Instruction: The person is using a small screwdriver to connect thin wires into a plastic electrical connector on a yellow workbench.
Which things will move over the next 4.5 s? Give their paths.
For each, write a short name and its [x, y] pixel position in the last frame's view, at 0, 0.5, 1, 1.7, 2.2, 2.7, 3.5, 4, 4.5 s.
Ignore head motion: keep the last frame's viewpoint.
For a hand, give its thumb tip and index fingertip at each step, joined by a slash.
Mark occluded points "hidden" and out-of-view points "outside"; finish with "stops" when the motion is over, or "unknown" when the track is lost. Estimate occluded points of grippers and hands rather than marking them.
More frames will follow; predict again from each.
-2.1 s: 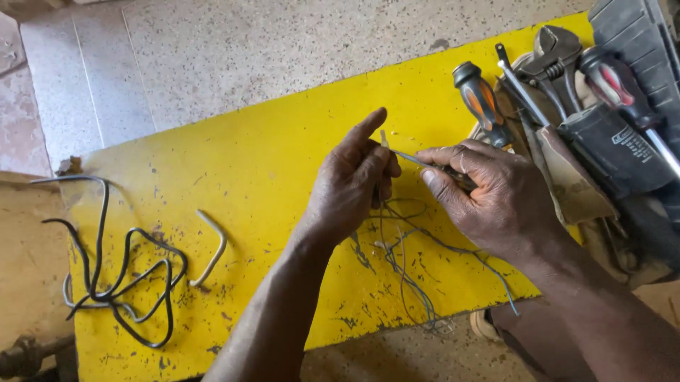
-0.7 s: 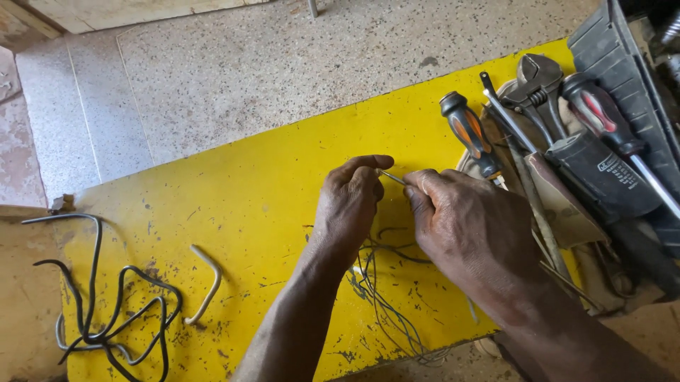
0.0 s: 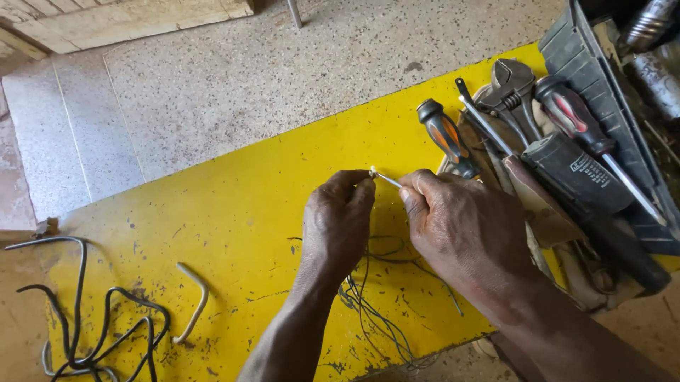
clear tester screwdriver with taped handle: [396, 185] [399, 190] [419, 197] [415, 205] [424, 187] [418, 178] [429, 172] [429, 169] [423, 180]
left hand: [369, 181]/[378, 181] [375, 189]/[379, 196] [375, 191]/[382, 196] [374, 189]/[385, 197] [380, 188]/[384, 200] [382, 193]/[384, 190] [363, 180]/[372, 190] [387, 197]/[389, 192] [393, 208]/[394, 203]
right hand: [408, 193]/[407, 185] [416, 209]/[410, 195] [426, 200]/[417, 193] [425, 208]/[414, 204] [406, 201]/[404, 181] [402, 187]/[400, 176] [409, 178]/[404, 177] [402, 178]/[405, 172] [405, 183]/[401, 187]

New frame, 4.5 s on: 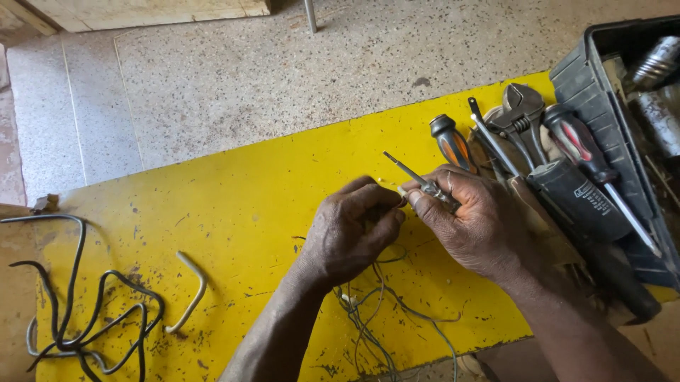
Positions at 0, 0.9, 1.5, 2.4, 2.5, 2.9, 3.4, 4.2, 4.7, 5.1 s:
clear tester screwdriver with taped handle: [431, 189] [443, 184] [498, 153] [469, 180] [468, 181] [466, 184] [453, 189] [474, 151] [488, 150] [471, 174]
left hand: [400, 214]/[401, 209] [394, 197]/[390, 192] [395, 197]/[392, 193] [397, 199]/[394, 196] [398, 201]/[394, 196] [398, 201]/[395, 198] [393, 201]/[392, 197] [396, 209]/[402, 201] [396, 212]/[401, 205] [398, 213]/[399, 209]
right hand: [414, 190]/[409, 194] [466, 186]/[426, 166] [475, 166]/[467, 156] [436, 184]/[437, 171] [433, 184]/[434, 174] [431, 186]/[427, 179] [420, 195]/[418, 181] [441, 160]/[428, 176] [458, 158]/[448, 163] [438, 182]/[434, 180]

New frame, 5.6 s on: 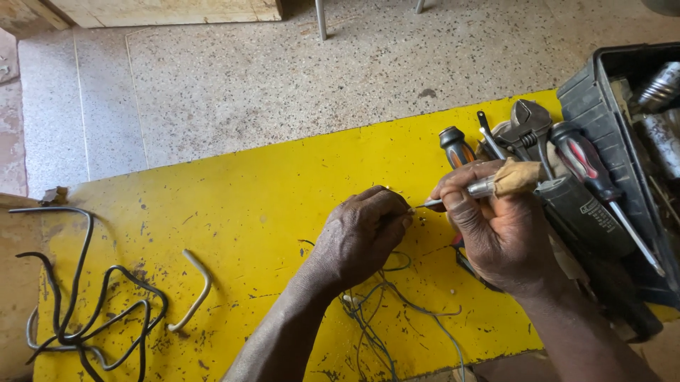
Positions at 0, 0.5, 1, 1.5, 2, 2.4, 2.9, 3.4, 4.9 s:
clear tester screwdriver with taped handle: [481, 188] [477, 192] [473, 194] [471, 195] [470, 197] [455, 207] [472, 174] [493, 171] [476, 193]
thin green wires with white connector: [376, 298] [377, 299] [377, 299] [377, 299] [376, 300] [377, 300] [374, 294] [400, 293] [387, 298]
left hand: [407, 219]/[406, 218] [408, 220]/[406, 219] [408, 220]/[403, 222] [408, 220]/[404, 222] [409, 220]/[402, 224] [407, 219]/[398, 226] [399, 213]/[402, 212] [420, 210]/[426, 203] [415, 209]/[406, 224]
right hand: [452, 193]/[448, 190] [447, 195]/[444, 192] [445, 197]/[441, 196] [443, 199]/[438, 195] [443, 201]/[438, 196] [424, 215]/[444, 220] [438, 183]/[438, 180] [464, 166]/[451, 173] [443, 194]/[450, 191]

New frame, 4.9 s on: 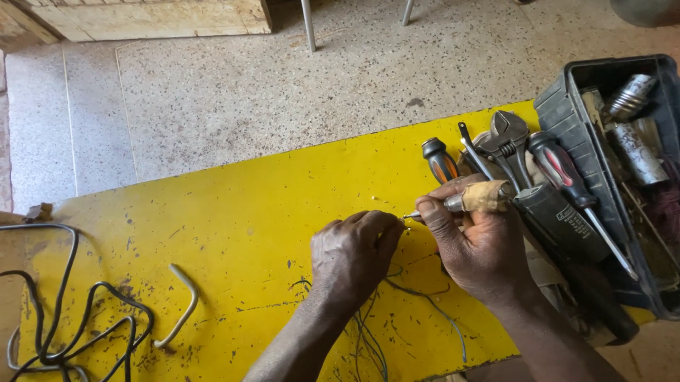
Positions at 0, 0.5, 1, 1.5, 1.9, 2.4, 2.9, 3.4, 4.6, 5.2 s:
clear tester screwdriver with taped handle: [456, 204] [445, 214] [441, 216] [439, 245] [447, 247] [459, 229] [426, 260] [462, 249] [433, 263] [472, 239]
left hand: [399, 220]/[392, 234] [397, 221]/[391, 237] [395, 221]/[383, 233] [382, 213]/[383, 201] [383, 217]/[387, 205] [388, 221]/[390, 208] [385, 215]/[389, 201] [386, 217]/[390, 204] [386, 218]/[387, 209] [389, 220]/[396, 204]
right hand: [424, 205]/[431, 202] [414, 212]/[423, 211] [407, 218]/[412, 222] [396, 232]/[392, 220] [403, 235]/[411, 224] [411, 220]/[419, 221] [391, 238]/[405, 234] [415, 231]/[429, 225] [397, 244]/[406, 235] [424, 227]/[433, 216]

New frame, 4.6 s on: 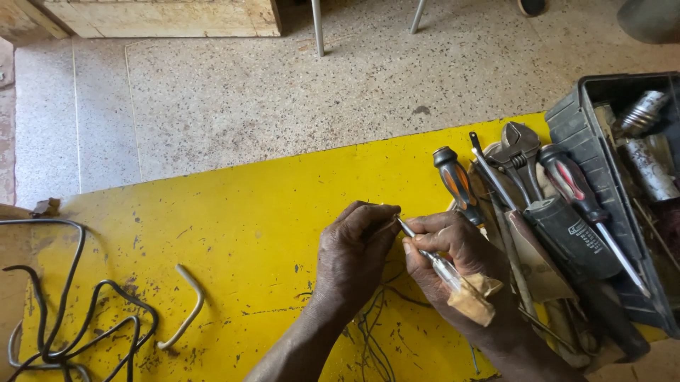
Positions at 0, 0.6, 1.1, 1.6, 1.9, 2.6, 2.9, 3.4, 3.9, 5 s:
clear tester screwdriver with taped handle: [445, 272] [486, 248] [499, 223] [485, 226] [485, 228] [475, 229] [478, 226] [471, 227] [474, 226] [469, 232]
left hand: [396, 224]/[397, 215] [401, 226]/[407, 210] [407, 238]/[398, 237] [414, 246]/[394, 234] [405, 241]/[397, 243] [400, 240]/[402, 227] [404, 242]/[404, 239] stops
right hand: [409, 250]/[419, 242] [437, 235]/[446, 224] [459, 218]/[451, 215] [445, 223]/[444, 219] [444, 227]/[442, 219] [435, 227]/[438, 226] [438, 223]/[442, 220] [434, 223]/[443, 224] [437, 222]/[442, 223] [431, 228]/[441, 230]

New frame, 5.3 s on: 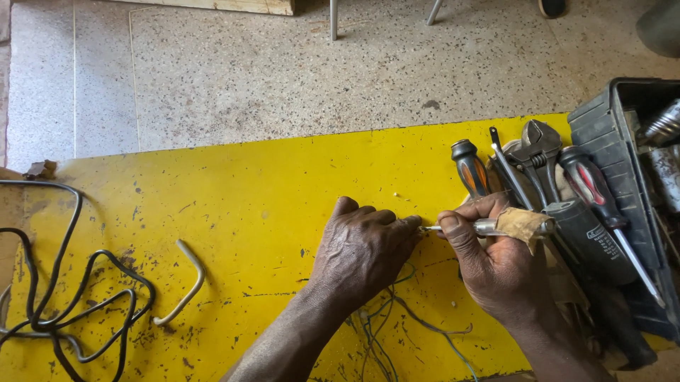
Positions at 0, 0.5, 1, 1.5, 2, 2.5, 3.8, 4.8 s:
clear tester screwdriver with taped handle: [487, 227] [479, 229] [494, 225] [488, 231] [477, 225] [474, 245] [470, 270] [465, 273]
thin green wires with white connector: [387, 313] [387, 313] [387, 312] [385, 308] [386, 308] [385, 304] [376, 304] [375, 303]
left hand: [417, 233]/[415, 230] [417, 233]/[409, 240] [416, 232]/[417, 227] [409, 224]/[403, 230] [415, 231]/[401, 238] [406, 220]/[393, 217] [397, 213]/[401, 199] [401, 217]/[410, 213]
right hand: [448, 219]/[458, 223] [439, 221]/[456, 229] [455, 220]/[459, 223] [444, 235]/[444, 226] [438, 223]/[439, 222] [430, 236]/[430, 225] [426, 243]/[411, 227] [414, 249]/[405, 235]

